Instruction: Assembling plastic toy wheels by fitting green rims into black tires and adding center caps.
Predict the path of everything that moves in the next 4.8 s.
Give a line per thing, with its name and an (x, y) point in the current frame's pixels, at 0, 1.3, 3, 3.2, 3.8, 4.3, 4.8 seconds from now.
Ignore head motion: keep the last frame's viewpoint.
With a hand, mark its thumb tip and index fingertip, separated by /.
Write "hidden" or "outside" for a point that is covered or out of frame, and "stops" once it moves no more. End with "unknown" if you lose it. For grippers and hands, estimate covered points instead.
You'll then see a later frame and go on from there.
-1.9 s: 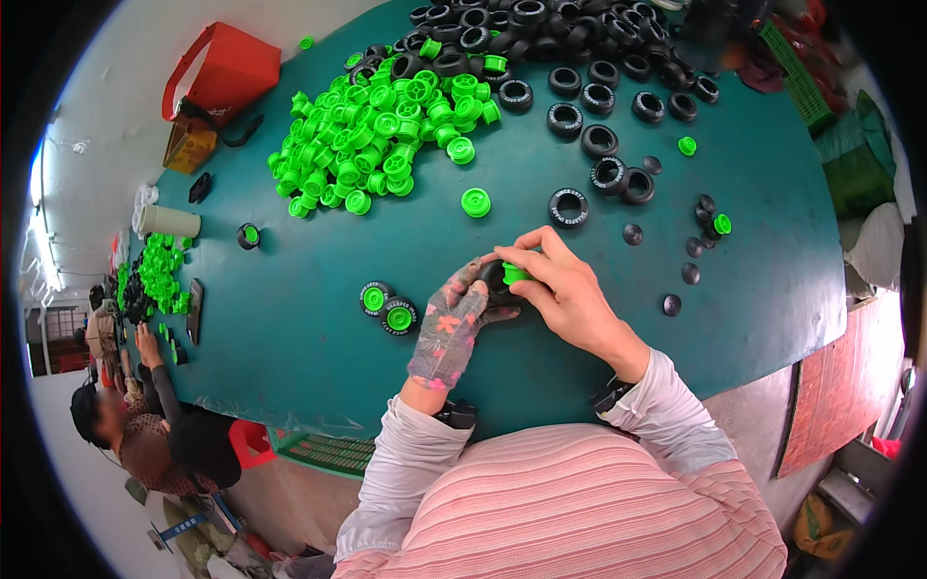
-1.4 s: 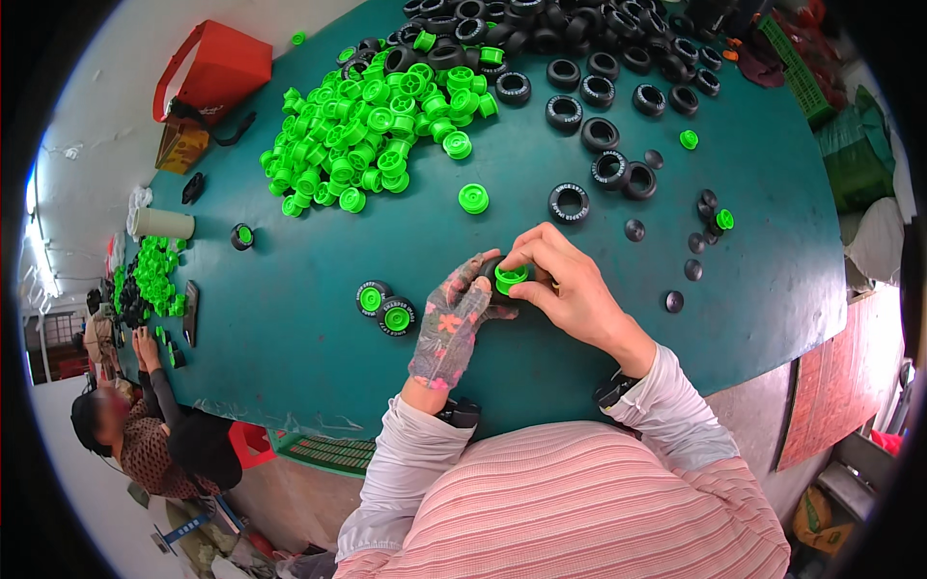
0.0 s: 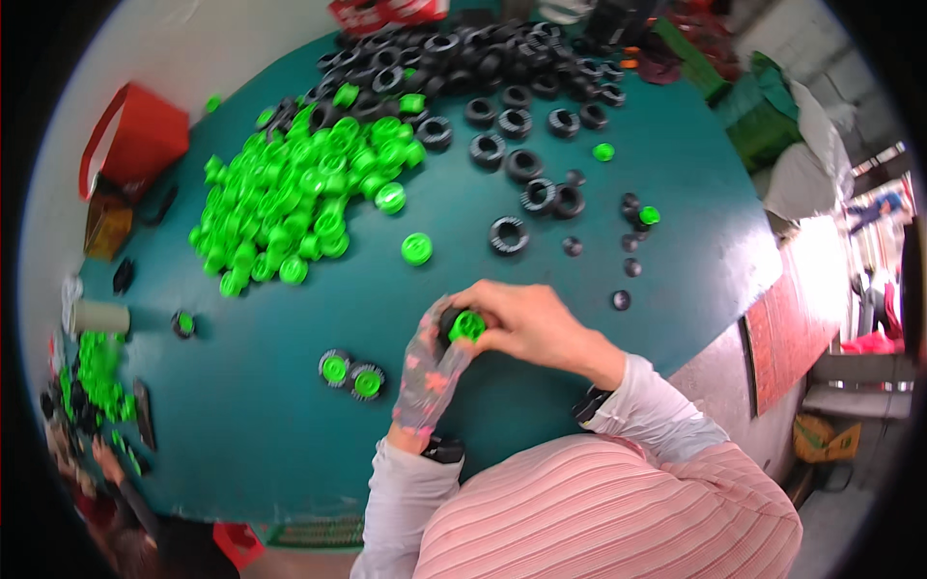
black rubber tire: (455, 324) (413, 317) (451, 325) (449, 326) (455, 316) stops
yellow-handled metal pick: hidden (517, 324) (487, 309) (488, 307) (497, 300) stops
left hand: (467, 340)/(453, 300) (419, 323)/(411, 292) (441, 325)/(428, 307) (443, 328)/(426, 308) (447, 317)/(434, 298) (443, 326)/(423, 301) (455, 322)/(431, 299)
right hand: (467, 350)/(459, 305) (436, 338)/(442, 314) (454, 322)/(458, 310) (453, 322)/(456, 313) (458, 316)/(466, 299) stops

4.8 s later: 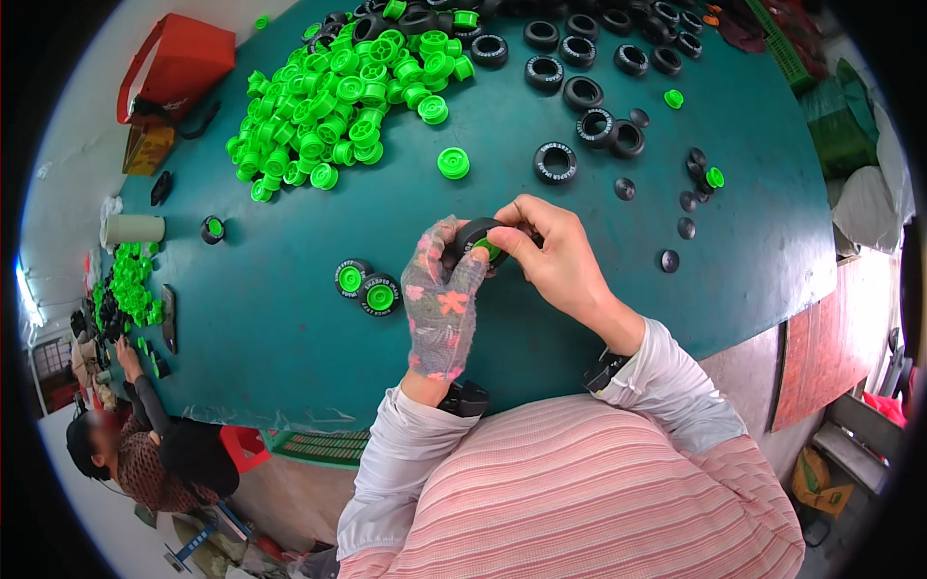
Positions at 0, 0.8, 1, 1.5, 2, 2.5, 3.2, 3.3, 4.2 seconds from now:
black rubber tire: (481, 243) (485, 241) (474, 242) (479, 246) (484, 244) (487, 239) (461, 241) stops
green plastic rim: (485, 250) (487, 249) (476, 250) (481, 253) (484, 247) (484, 251) (460, 246) (463, 244) (466, 250)
yellow-handled metal pick: (533, 236) (535, 234) (532, 245) (535, 237) (538, 232) (528, 240) (513, 252) (509, 248) hidden
left hand: (484, 248)/(463, 220) (476, 247)/(464, 222) (469, 246)/(455, 224) (478, 248)/(466, 225) (469, 243)/(476, 229) (460, 246)/(479, 232) (469, 248)/(450, 209) (470, 247)/(448, 208) (479, 246)/(458, 214)

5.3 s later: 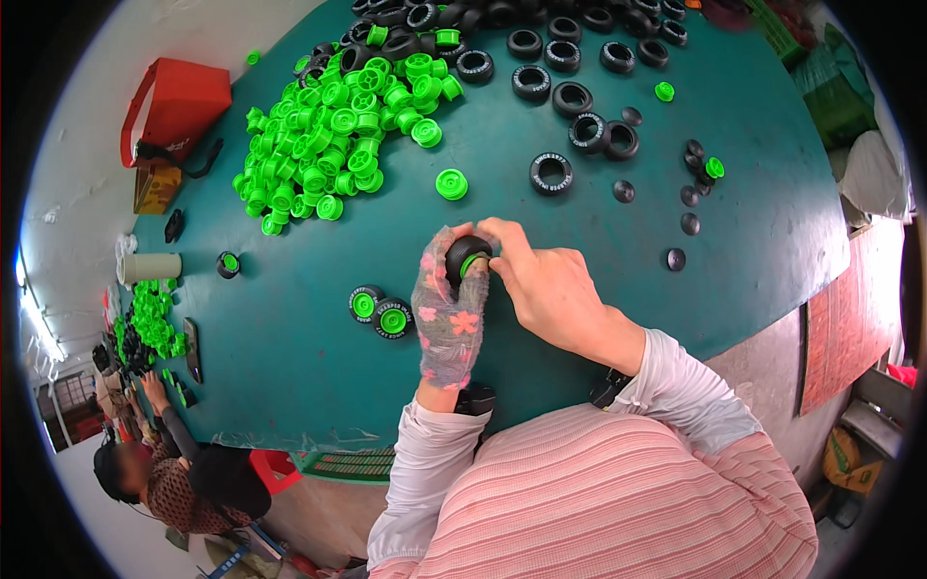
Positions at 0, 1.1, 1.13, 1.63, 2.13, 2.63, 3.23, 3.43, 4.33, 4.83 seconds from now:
black rubber tire: (468, 261) (473, 270) (473, 272) (478, 260) (483, 257) (483, 258) (492, 262) (490, 263) (496, 260) (489, 269)
green plastic rim: (474, 265) (478, 273) (478, 275) (482, 264) (487, 261) (488, 263) (492, 264) (490, 268) (497, 263) (491, 269)
yellow-handled metal pick: hidden (541, 276) (542, 277) (544, 273) (546, 270) (549, 266) (541, 256) (540, 255) (555, 270) (559, 278)
left hand: (480, 259)/(462, 226) (492, 273)/(484, 237) (491, 275)/(486, 238) (493, 262)/(479, 229) (496, 261)/(474, 223) (503, 265)/(493, 226) (469, 257)/(478, 238) (477, 262)/(481, 242) (485, 270)/(483, 249) (507, 300)/(447, 229)
right hand: (502, 270)/(496, 232) (509, 281)/(495, 248) (509, 282)/(494, 250) (510, 276)/(500, 235) (516, 268)/(508, 232) (522, 278)/(499, 231) (509, 254)/(511, 253) (506, 255)/(509, 255) (516, 254)/(514, 253) (515, 267)/(507, 257)

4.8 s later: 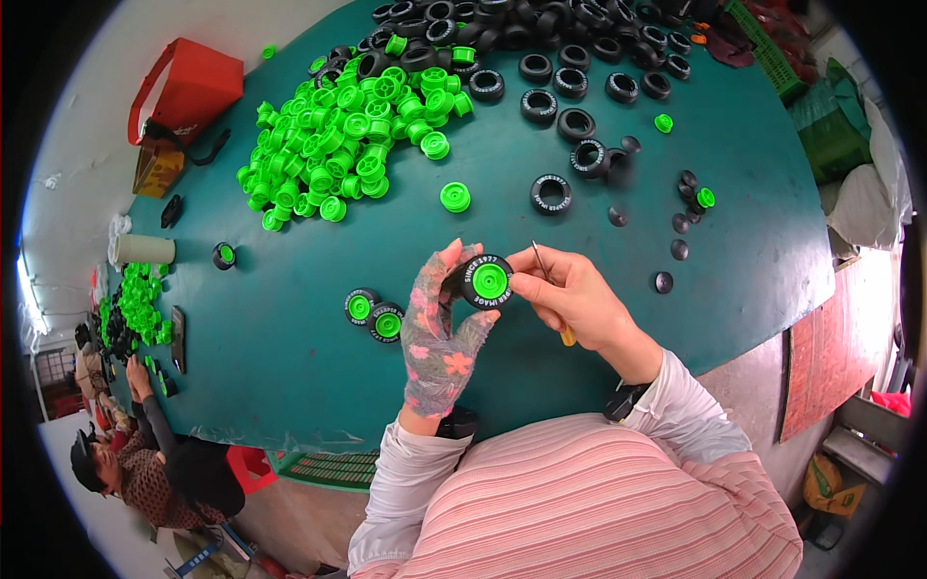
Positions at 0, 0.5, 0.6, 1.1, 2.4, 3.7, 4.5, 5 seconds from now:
black rubber tire: (487, 281) (493, 283) (487, 284) (516, 303) (330, 353) stops
green plastic rim: (488, 281) (493, 294) (483, 278) (503, 309) (326, 354) stops
black rubber tire: (550, 194) (550, 194) (550, 194) (550, 194) (552, 248) (491, 297) (482, 286) (482, 277)
green plastic rim: (455, 197) (455, 197) (455, 197) (455, 197) (534, 234) (504, 304) (487, 293) (482, 280)
yellow-handled metal pick: (552, 294) (552, 293) hidden hidden hidden hidden (535, 292) (539, 280)
left hand: (503, 311)/(450, 239) (494, 299)/(472, 257) (494, 308)/(468, 258) (519, 316)/(499, 259) (536, 267)/(518, 205) (523, 313)/(504, 268) (492, 293)/(479, 259) (473, 293)/(457, 253)
right hand: (512, 281)/(504, 271) (508, 302)/(505, 268) (510, 306)/(500, 269) (509, 292)/(508, 288) (523, 263)/(533, 208) (512, 320)/(502, 268) (500, 311)/(490, 259) (497, 282)/(493, 249)

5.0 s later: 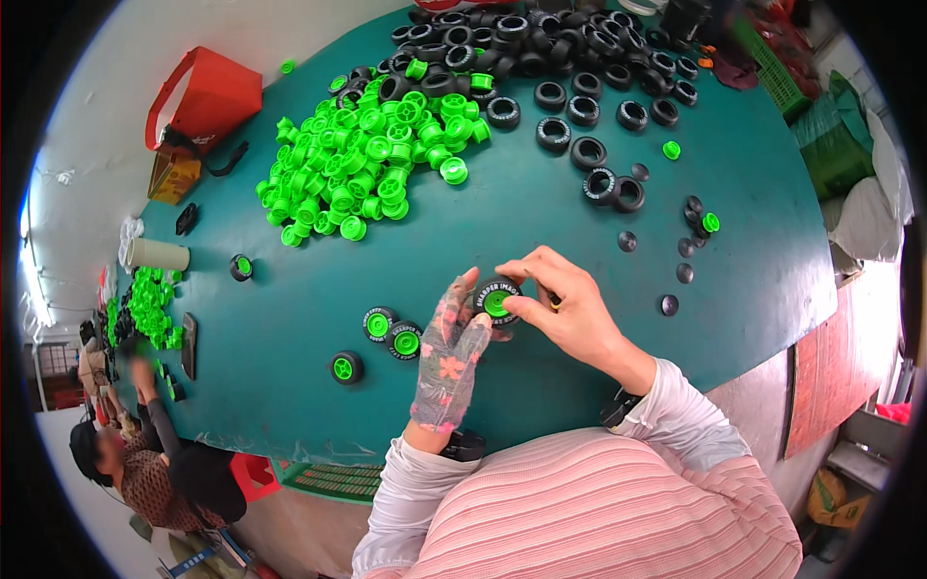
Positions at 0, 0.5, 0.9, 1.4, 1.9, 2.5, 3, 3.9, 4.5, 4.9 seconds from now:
yellow-handled metal pick: (550, 303) (550, 305) hidden hidden hidden hidden hidden (527, 280) (526, 276) (533, 276)
left hand: (487, 315)/(472, 275) (495, 302)/(481, 279) (496, 303)/(488, 278) (486, 297)/(482, 272) (495, 306)/(481, 283) (485, 291)/(477, 271) (486, 294)/(476, 270) (490, 298)/(474, 274) (495, 293)/(482, 271) (485, 287)/(473, 267)
right hand: (511, 304)/(507, 273) (506, 306)/(508, 283) (505, 303)/(508, 285) (502, 298)/(508, 281) (504, 293)/(506, 283) (501, 291)/(509, 275) (502, 296)/(509, 281) (498, 291)/(505, 279) (499, 283)/(508, 278) (502, 295)/(512, 279)

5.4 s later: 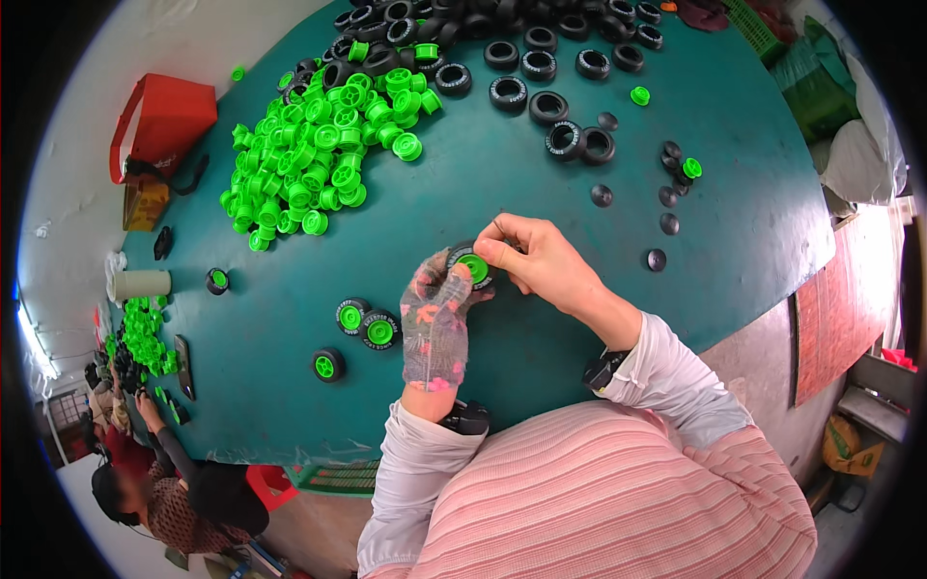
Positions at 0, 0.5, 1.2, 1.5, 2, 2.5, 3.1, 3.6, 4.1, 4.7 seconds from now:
black rubber tire: (469, 266) (476, 274) (439, 272) (443, 275) (444, 275) (438, 270) (435, 270) (438, 270) (439, 272) (450, 267)
green plastic rim: (471, 269) (478, 276) (441, 278) (446, 281) (450, 281) (441, 275) (439, 275) (442, 276) (445, 276) (453, 272)
yellow-handled metal pick: (516, 243) (526, 254) (494, 267) (490, 276) (491, 280) (491, 273) (484, 278) (482, 280) hidden hidden
left hand: (460, 261)/(461, 247) (450, 261)/(455, 246) (441, 272)/(433, 239) (451, 274)/(437, 242) (461, 276)/(440, 242) (453, 271)/(432, 238) (445, 273)/(418, 240) (456, 269)/(422, 239) (456, 273)/(437, 240) (460, 272)/(445, 235)
right hand: (478, 252)/(483, 254) (492, 259)/(496, 258) (479, 272)/(489, 266) (476, 278)/(488, 276) (476, 276)/(479, 284) (480, 276)/(486, 281) (470, 273)/(469, 300) (465, 269)/(474, 285) (466, 280)/(476, 275) (486, 284)/(479, 242)

